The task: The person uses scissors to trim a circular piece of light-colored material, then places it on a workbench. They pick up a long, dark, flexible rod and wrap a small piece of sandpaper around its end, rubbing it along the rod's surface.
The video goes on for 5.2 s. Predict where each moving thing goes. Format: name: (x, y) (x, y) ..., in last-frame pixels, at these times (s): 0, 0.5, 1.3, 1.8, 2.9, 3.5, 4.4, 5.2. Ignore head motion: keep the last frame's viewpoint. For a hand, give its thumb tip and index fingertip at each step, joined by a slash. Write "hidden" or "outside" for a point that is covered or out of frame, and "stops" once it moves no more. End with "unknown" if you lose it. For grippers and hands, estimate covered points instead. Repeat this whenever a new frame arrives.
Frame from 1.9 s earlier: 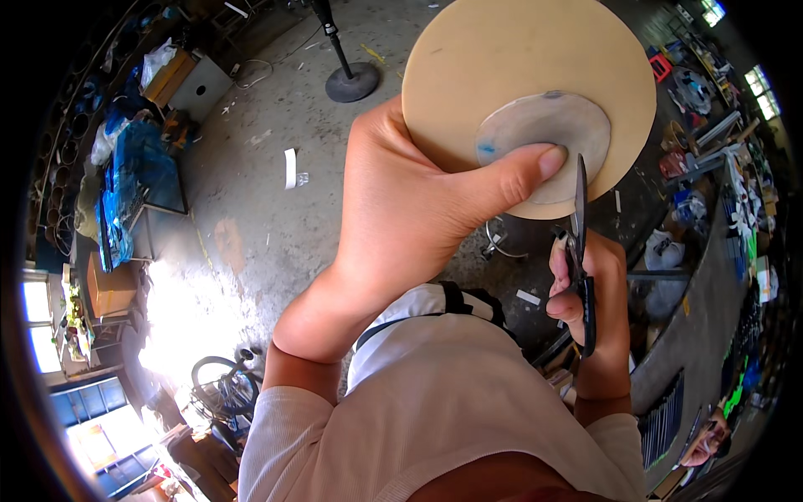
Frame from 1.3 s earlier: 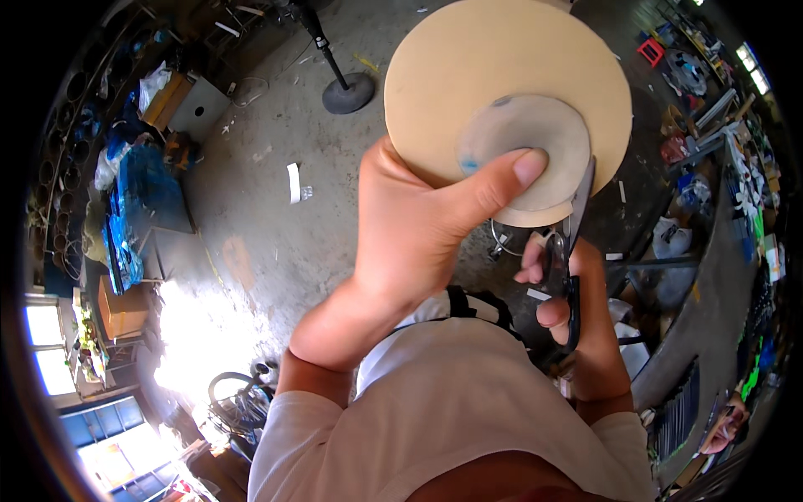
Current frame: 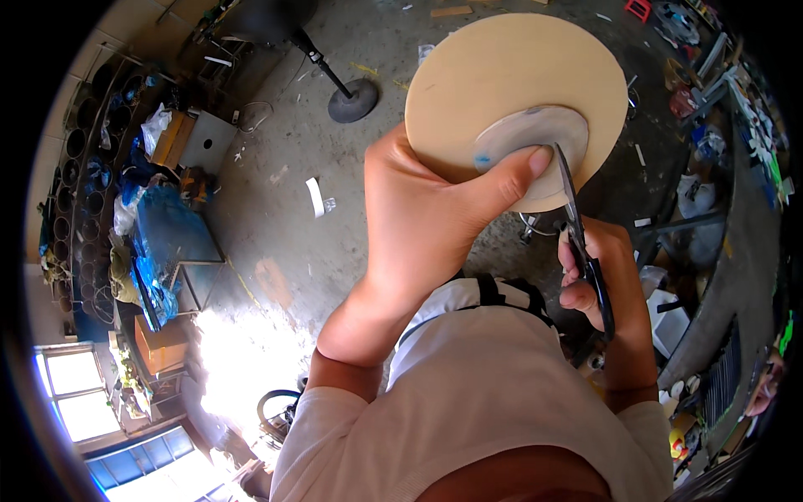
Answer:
large tan circular sheet: (516, 95) (514, 90) (494, 79) (493, 91) hidden (477, 130) (480, 139) (444, 145)
small gray disc with blue mark: (531, 151) (530, 145) (508, 139) (506, 146) hidden (495, 185) (496, 197) (446, 206)
black-handled scissors: (578, 232) (574, 232) (563, 243) (557, 237) (539, 244) (546, 258) (566, 271) (509, 273)
left hand: (540, 154)/(524, 113) (541, 151)/(525, 110) (523, 155)/(484, 87) (515, 158)/(475, 89) unknown
right hand: (550, 309)/(578, 262) (544, 306)/(565, 262) (514, 302)/(526, 213) (524, 297)/(535, 242) (497, 288)/(507, 271) (482, 302)/(532, 284) (501, 332)/(562, 285) (465, 318)/(518, 286)

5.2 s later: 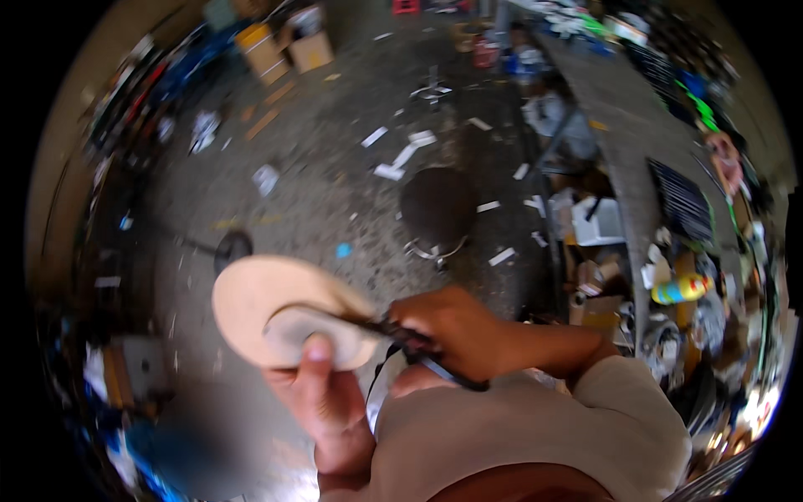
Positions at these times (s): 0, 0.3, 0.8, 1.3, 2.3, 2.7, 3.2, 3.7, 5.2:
large tan circular sheet: (282, 297) (286, 286) (300, 278) (291, 274) (294, 292) (296, 299) (307, 302) (310, 292) hidden
small gray disc with blue mark: (314, 336) (310, 321) (331, 317) (323, 311) (326, 331) (328, 339) (340, 345) (341, 335) hidden
black-handled scissors: (404, 339) (388, 324) (416, 322) (428, 316) (444, 314) (451, 316) (461, 318) (461, 312) (476, 318)
left hand: (317, 342)/(292, 295) (309, 331)/(291, 287) (330, 329)/(297, 279) (329, 323)/(291, 272) (336, 340)/(301, 294) (339, 346)/(303, 301) (343, 346)/(325, 304) (346, 339)/(329, 298) unknown
right hand: (398, 392)/(419, 341) (394, 382)/(412, 333) (405, 387)/(427, 336) (409, 391)/(429, 325) (423, 396)/(469, 331) (432, 392)/(483, 330) (450, 410)/(463, 321) (448, 398)/(485, 322) (465, 402)/(495, 317)

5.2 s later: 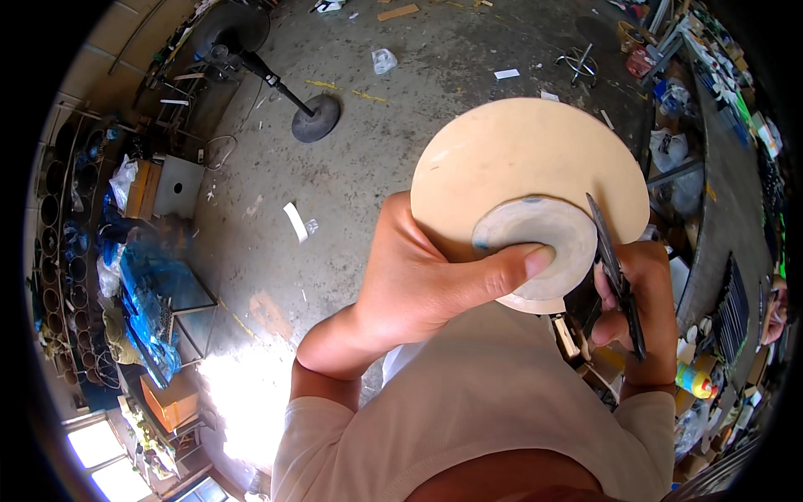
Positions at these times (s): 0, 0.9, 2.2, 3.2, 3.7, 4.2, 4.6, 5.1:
large tan circular sheet: hidden (538, 202) (532, 201) (548, 217) (547, 224) (546, 225) (537, 218) (526, 193)
small gray disc with blue mark: hidden (540, 264) (530, 260) (541, 276) (536, 284) (535, 285) (524, 276) (516, 239)
black-handled scissors: (615, 276) (625, 281) (633, 276) (637, 282) (638, 288) (637, 285) (630, 281) (688, 177)
right hand: (572, 353)/(619, 286) (584, 355)/(629, 279) (594, 343)/(654, 285) (608, 364)/(615, 268) (604, 365)/(609, 265) (602, 356)/(658, 297) (603, 356)/(643, 288) (601, 259)/(636, 192)

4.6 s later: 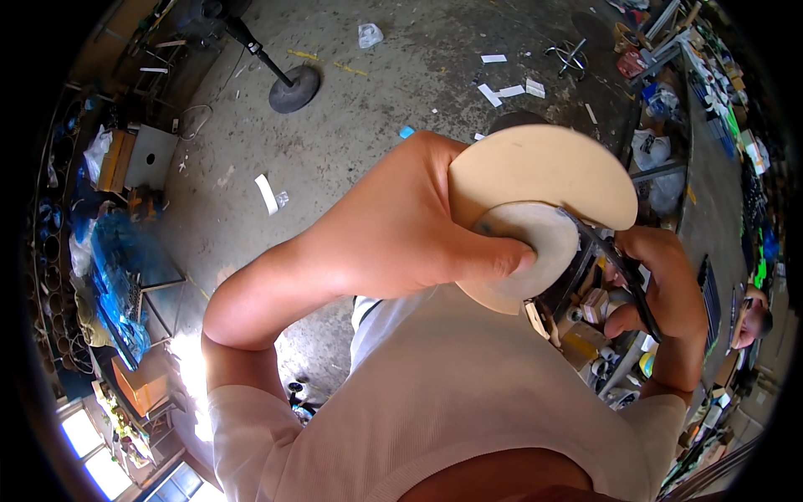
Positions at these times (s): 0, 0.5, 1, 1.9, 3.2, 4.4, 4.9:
large tan circular sheet: (542, 188) (529, 163) (517, 144) (500, 99) (515, 102) (517, 95) (520, 108)
small gray disc with blue mark: (524, 248) (515, 210) (502, 190) (481, 145) (491, 162) (494, 157) (496, 169)
black-handled scissors: (622, 266) (695, 168) (646, 108) (655, 119) (559, 211) (584, 205) (598, 215)
left hand: (526, 255)/(543, 217) (518, 233)/(541, 155) (492, 199)/(510, 110) (502, 140)/(493, 109) (518, 157)/(506, 117) (522, 154)/(511, 109) (525, 170)/(518, 125)
right hand: (593, 340)/(634, 275) (605, 238)/(640, 175) (534, 174)/(589, 138) (594, 140)/(601, 139) (525, 290)/(536, 228) (531, 287)/(554, 183) (547, 291)/(571, 200)

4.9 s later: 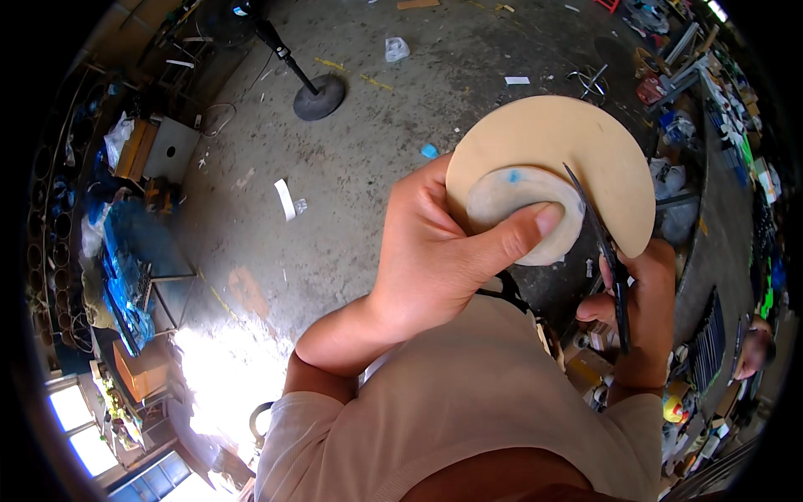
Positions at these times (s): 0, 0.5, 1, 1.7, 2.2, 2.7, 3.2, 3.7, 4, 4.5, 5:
large tan circular sheet: (551, 157) (553, 165) (551, 173) (554, 183) (565, 207) (568, 207) (570, 209) (569, 208) (564, 221) stops
small gray disc with blue mark: (524, 213) (529, 223) (527, 231) (530, 241) (543, 261) (544, 262) (543, 263) (540, 261) (541, 272) stops
black-handled scissors: (611, 255) (621, 262) (618, 260) (623, 272) (626, 285) (627, 287) (632, 290) (637, 289) (633, 287) (634, 288) (637, 292)
left hand: (551, 218)/(547, 172) (555, 228)/(560, 181) (554, 234)/(562, 184) (555, 246)/(559, 201) (568, 272)/(577, 234) (569, 272)/(571, 236) (571, 275)/(575, 239) (574, 275)/(586, 232) (565, 287)/(587, 235) (565, 284)/(600, 240) (561, 291)/(599, 247)
right hand: (559, 323)/(587, 239) (578, 319)/(609, 262) (577, 345)/(622, 272) (578, 339)/(635, 293) (585, 371)/(628, 291) (590, 370)/(623, 294) (593, 364)/(628, 293) (597, 356)/(653, 308) (597, 370)/(639, 292) (599, 373)/(655, 306) (604, 371)/(667, 315)

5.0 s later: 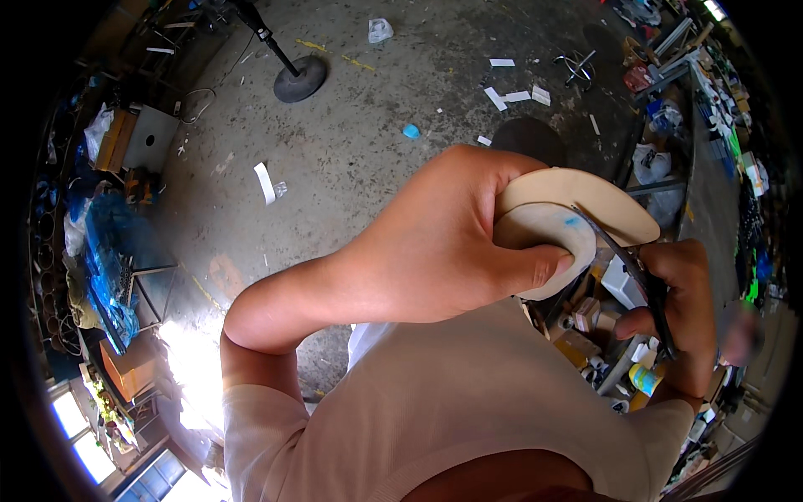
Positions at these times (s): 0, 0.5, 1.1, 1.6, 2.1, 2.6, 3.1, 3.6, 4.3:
large tan circular sheet: (572, 192) (533, 146) (561, 167) (545, 122) (542, 110) (535, 73) (552, 106) (554, 121) (556, 129)
small gray disc with blue mark: (545, 247) (513, 195) (538, 198) (522, 160) (491, 135) (496, 121) (513, 157) (521, 183) (523, 194)
black-handled scissors: (635, 269) (686, 275) (629, 127) (652, 114) (685, 121) (587, 225) (580, 210) (593, 233) (602, 237)
left hand: (565, 262)/(603, 216) (534, 225)/(534, 169) (533, 213)/(554, 143) (555, 171)/(547, 135) (509, 129)/(512, 113) (516, 99)/(520, 86) (542, 151)/(538, 122) (553, 181)/(542, 137) (555, 193)/(558, 153)
right hand: (604, 349)/(665, 292) (657, 302)/(667, 281) (557, 205)/(604, 162) (560, 154)/(615, 141) (652, 156)/(635, 138) (561, 300)/(574, 258) (544, 289)/(567, 242) (550, 297)/(595, 255) (556, 304)/(611, 267)

